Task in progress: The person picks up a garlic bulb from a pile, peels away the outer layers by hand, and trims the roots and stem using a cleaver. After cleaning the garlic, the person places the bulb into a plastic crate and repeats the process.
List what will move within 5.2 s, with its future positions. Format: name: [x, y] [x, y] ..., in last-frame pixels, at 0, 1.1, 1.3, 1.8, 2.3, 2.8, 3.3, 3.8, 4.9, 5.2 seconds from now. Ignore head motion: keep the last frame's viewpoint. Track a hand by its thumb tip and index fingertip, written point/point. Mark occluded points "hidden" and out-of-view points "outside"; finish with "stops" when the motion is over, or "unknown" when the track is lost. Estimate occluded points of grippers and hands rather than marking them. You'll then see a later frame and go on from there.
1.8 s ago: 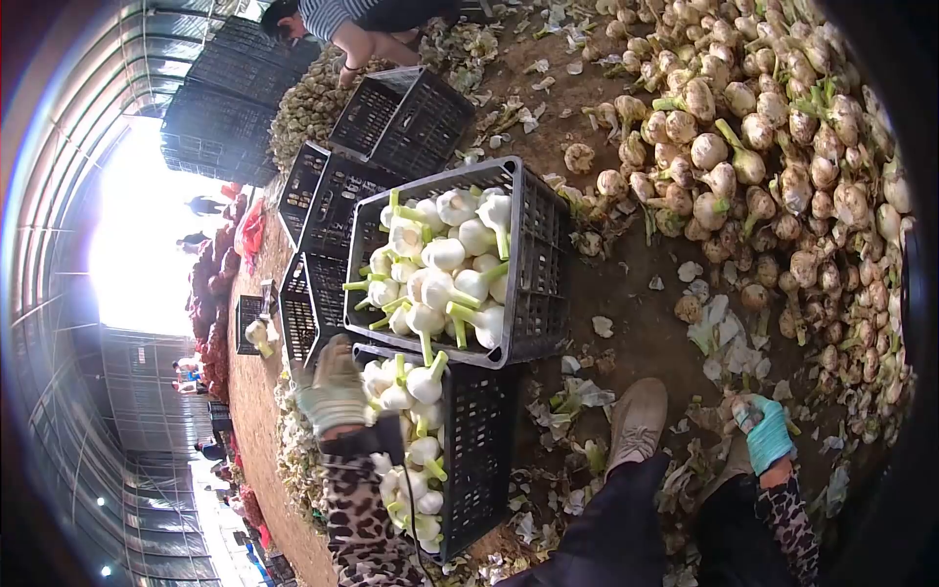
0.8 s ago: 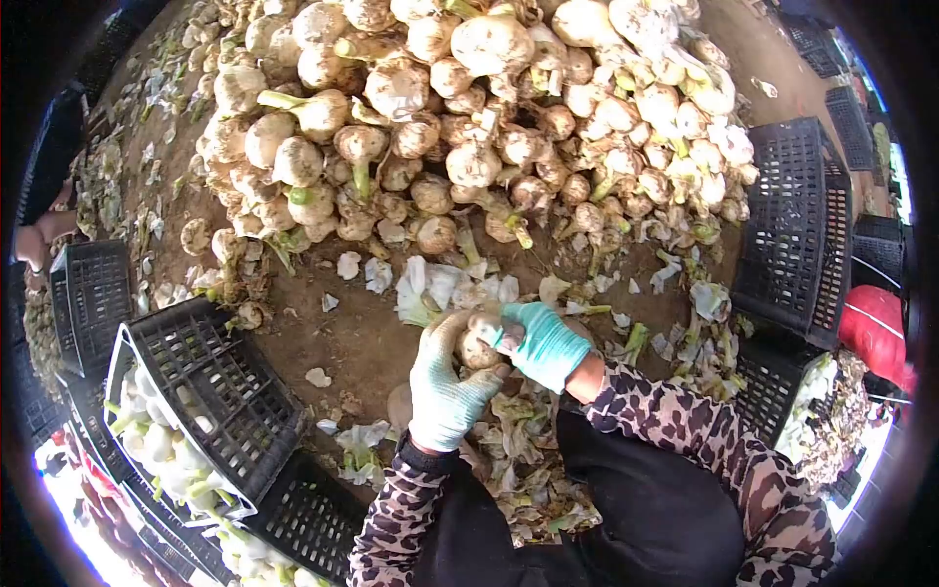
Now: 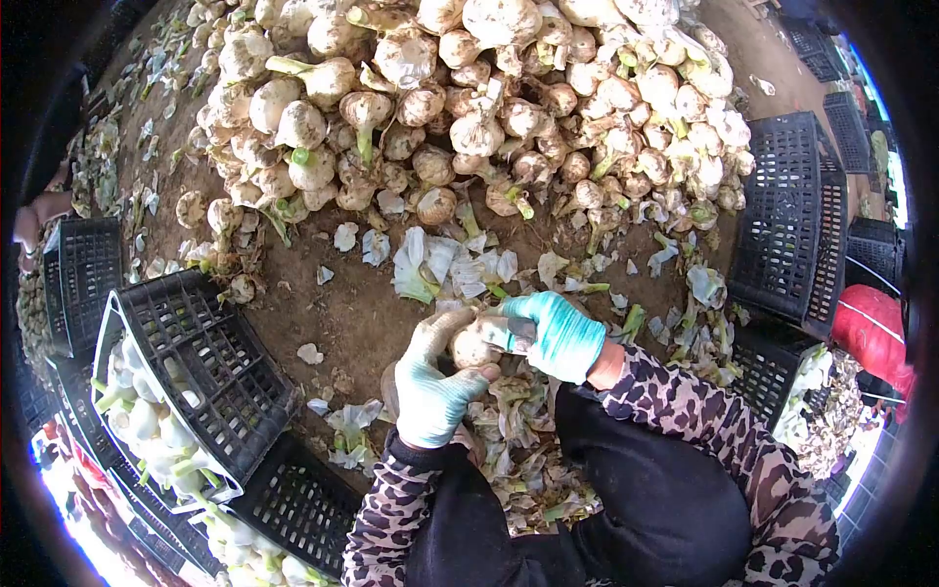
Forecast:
small metal knife: [509, 333] [508, 338] [510, 329] [547, 288] [515, 334] [512, 354] [530, 332] [527, 334] [534, 309] [509, 339]
small round garlic bulb: [472, 346] [473, 355] [458, 323] [464, 344] [471, 345] [465, 343] [464, 344] [472, 349] stops
left hand: [498, 370]/[463, 314] [461, 362]/[464, 305] [447, 349]/[445, 300] [455, 366]/[462, 318] [443, 339]/[459, 317] [447, 342]/[452, 316] [445, 347]/[450, 317] [450, 350]/[459, 323] [457, 371]/[453, 325] [477, 372]/[451, 301]
right hand: [498, 338]/[493, 327] [496, 327]/[495, 317] [493, 330]/[485, 325] [538, 268]/[522, 258] [485, 341]/[481, 317] [496, 346]/[497, 321] [508, 319]/[489, 302] [508, 338]/[498, 327] [525, 303]/[521, 290] [495, 339]/[491, 321]

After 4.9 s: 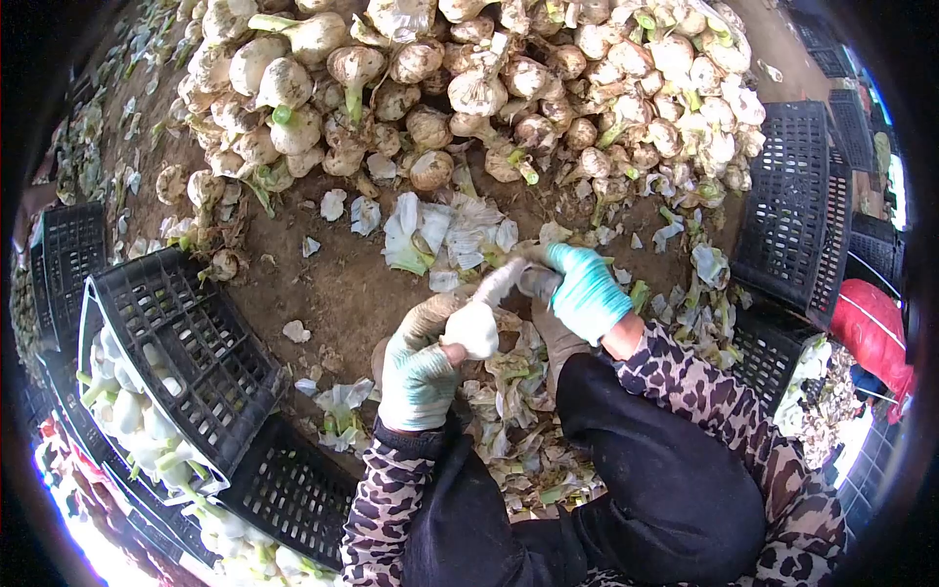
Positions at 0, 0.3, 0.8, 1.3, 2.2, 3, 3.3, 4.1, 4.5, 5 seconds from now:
small metal knife: [538, 282] [514, 315] [546, 281] [535, 312] [602, 285] [536, 262] [526, 279] [508, 314] [524, 318] [538, 311]
small round garlic bulb: [471, 330] [473, 326] [469, 324] [486, 333] [582, 261] hidden hidden hidden hidden hidden
garlic bulb with thin stem: [431, 170] [431, 170] [431, 170] [431, 170] [431, 170] [506, 260] [494, 297] [466, 324] [466, 305] [476, 330]
left hand: [456, 351]/[450, 299] [479, 352]/[448, 272] [468, 351]/[452, 286] [487, 350]/[474, 300] [488, 315]/[475, 262] [524, 279]/[495, 235] [506, 314]/[486, 260] [477, 335]/[459, 287] [425, 300]/[450, 277] [465, 335]/[459, 293]
right hand: [529, 275]/[524, 261] [498, 315]/[494, 295] [527, 279]/[523, 248] [514, 307]/[498, 292] [595, 276]/[576, 238] [518, 263]/[526, 246] [506, 283]/[500, 275] [493, 315]/[491, 304] [515, 319]/[497, 313] [540, 307]/[527, 296]

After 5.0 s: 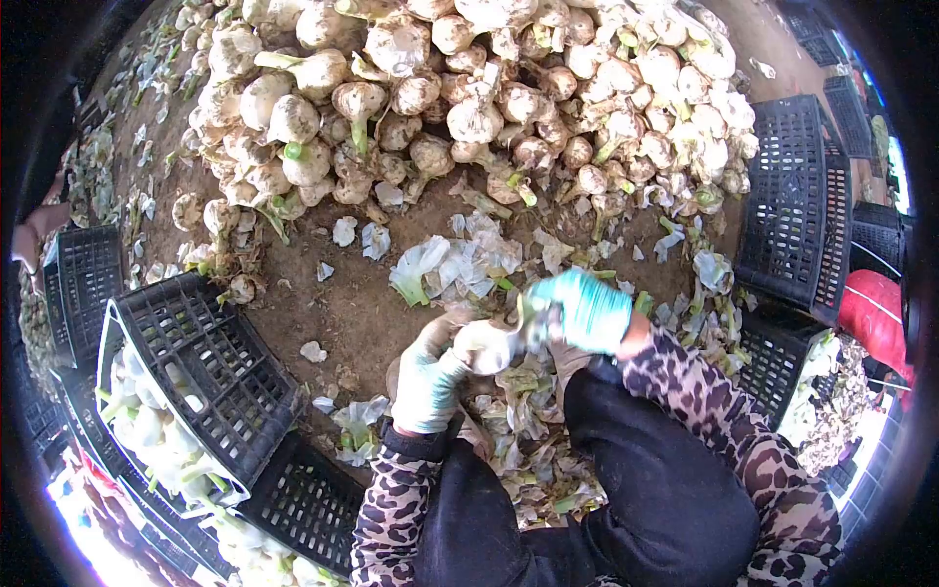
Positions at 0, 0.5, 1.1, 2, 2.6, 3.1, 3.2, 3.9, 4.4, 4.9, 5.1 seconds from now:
small metal knife: [540, 326] [527, 341] [526, 348] [556, 333] [835, 243] [544, 288] [556, 296] [548, 315] [569, 336] [557, 334] [545, 332]
garlic bulb with thin stem: [481, 346] [484, 351] [482, 365] [465, 329] [860, 209] hidden hidden hidden hidden hidden hidden
small garlic bulb with green stem: hidden hidden hidden hidden hidden [505, 272] [519, 297] [516, 296] [506, 312] [517, 333] [502, 316]
left hand: [470, 350]/[465, 312] [467, 339]/[473, 307] [466, 312]/[473, 303] [422, 313]/[464, 295] [364, 193]/[341, 200] [486, 262]/[499, 275] [504, 289]/[501, 299] [493, 328]/[504, 286] [512, 315]/[488, 283] [523, 355]/[511, 277] [478, 309]/[474, 289]
right hand: [541, 322]/[529, 313] [506, 350]/[486, 323] [502, 353]/[490, 332] [543, 312]/[536, 263] [842, 228]/[834, 215] [530, 295]/[524, 245] [538, 298]/[531, 276] [545, 302]/[545, 282] [550, 324]/[540, 313] [543, 332]/[522, 299] [533, 329]/[537, 316]

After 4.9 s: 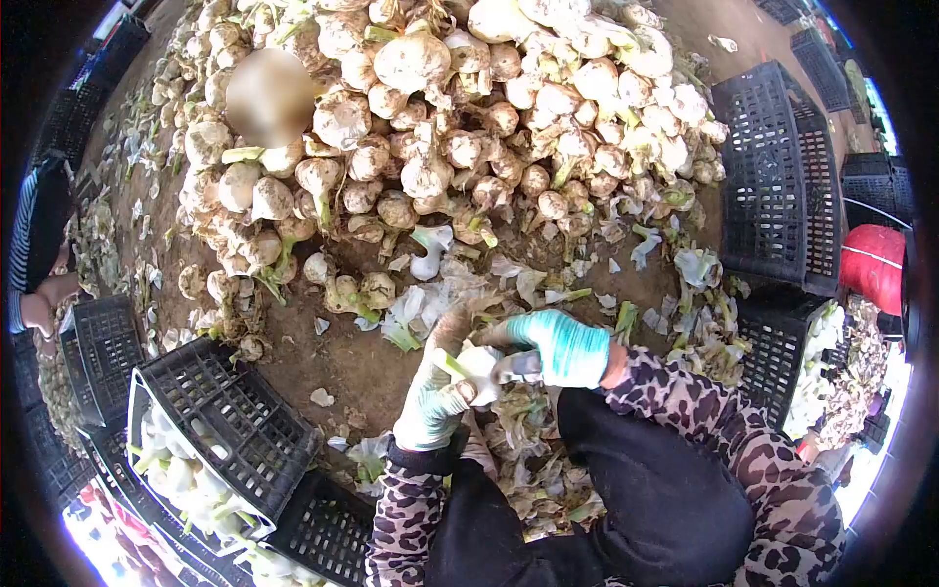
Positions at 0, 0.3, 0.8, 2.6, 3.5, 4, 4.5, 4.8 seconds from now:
small metal knife: [519, 365] [508, 365] [500, 361] [782, 198] [513, 350] [506, 345] [506, 338] [515, 344]
small garlic bulb with green stem: [478, 370] [468, 355] [473, 354] [850, 158] hidden hidden hidden hidden
garlic bulb with thick green stem: [377, 289] [377, 289] [377, 289] [362, 275] [477, 366] [462, 365] [481, 357] [464, 355]
left hand: [475, 393]/[469, 320] [445, 351]/[444, 332] [448, 351]/[444, 333] [400, 297]/[380, 273] [496, 380]/[471, 333] [464, 372]/[463, 329] [493, 369]/[470, 320] [440, 353]/[473, 317]
right hand: [505, 365]/[484, 337] [495, 364]/[499, 351] [481, 342]/[485, 336] [789, 196]/[785, 176] [500, 352]/[495, 336] [490, 346]/[491, 331] [490, 338]/[496, 327] [502, 341]/[494, 320]

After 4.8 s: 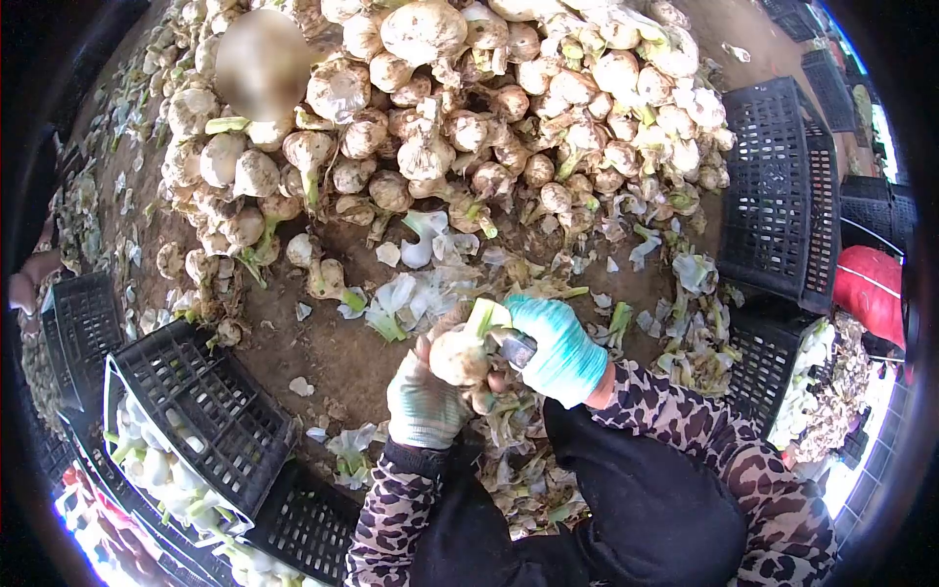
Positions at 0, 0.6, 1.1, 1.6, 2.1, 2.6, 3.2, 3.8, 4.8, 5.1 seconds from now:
small metal knife: [514, 346] [520, 357] [512, 359] [511, 362] [513, 366] [543, 324] [519, 364] [513, 362] [553, 280] [547, 326]
garlic bulb with thick green stem: [459, 357] [450, 344] [465, 349] [466, 357] [465, 353] [464, 350] [471, 352] [475, 362] [487, 371] [480, 356]
left hand: [434, 354]/[468, 314] [417, 341]/[433, 312] [435, 355]/[449, 314] [469, 373]/[460, 313] [470, 375]/[455, 310] [481, 384]/[456, 318] [486, 383]/[459, 318] [485, 389]/[465, 327] [477, 403]/[466, 347] [496, 396]/[470, 323]
right hand: [499, 342]/[492, 319] [504, 344]/[493, 327] [487, 353]/[481, 319] [492, 357]/[482, 331] [496, 359]/[504, 346] [512, 317]/[506, 295] [499, 365]/[506, 339] [502, 353]/[486, 328] [540, 270]/[541, 261] [517, 328]/[507, 299]

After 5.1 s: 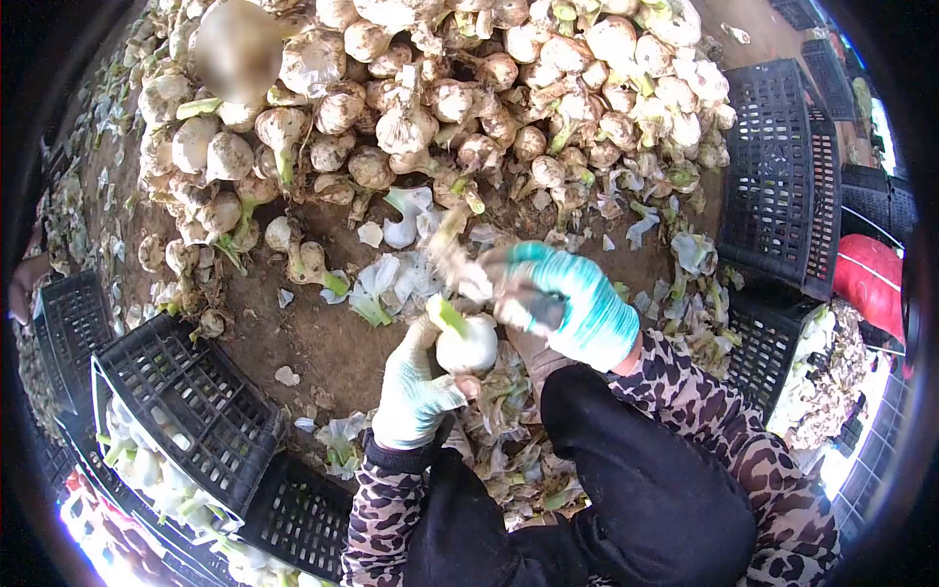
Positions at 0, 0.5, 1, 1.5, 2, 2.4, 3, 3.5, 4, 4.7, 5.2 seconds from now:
small metal knife: [540, 310] [516, 322] [505, 337] [556, 284] [529, 301] [513, 340] [515, 351] [496, 363] [490, 346] [498, 333] hidden
garlic bulb with thick green stem: [465, 343] [470, 350] [463, 332] [475, 347] [464, 348] [480, 337] [474, 339] [442, 349] [452, 354] [399, 351] [792, 170]
left hand: [484, 387]/[456, 306] [454, 380]/[457, 306] [483, 348]/[450, 297] [480, 380]/[464, 308] [452, 359]/[463, 307] [497, 363]/[459, 294] [472, 355]/[453, 329] [409, 333]/[432, 304] [425, 326]/[450, 330] [336, 316]/[390, 303] [317, 285]/[293, 240]
right hand: [506, 311]/[495, 279] [501, 332]/[489, 313] [492, 318]/[493, 308] [536, 284]/[527, 238] [520, 299]/[513, 293] [493, 344]/[477, 309] [497, 354]/[501, 332] [480, 359]/[495, 335] [471, 349]/[460, 324] [502, 326]/[510, 314] [761, 170]/[770, 160]

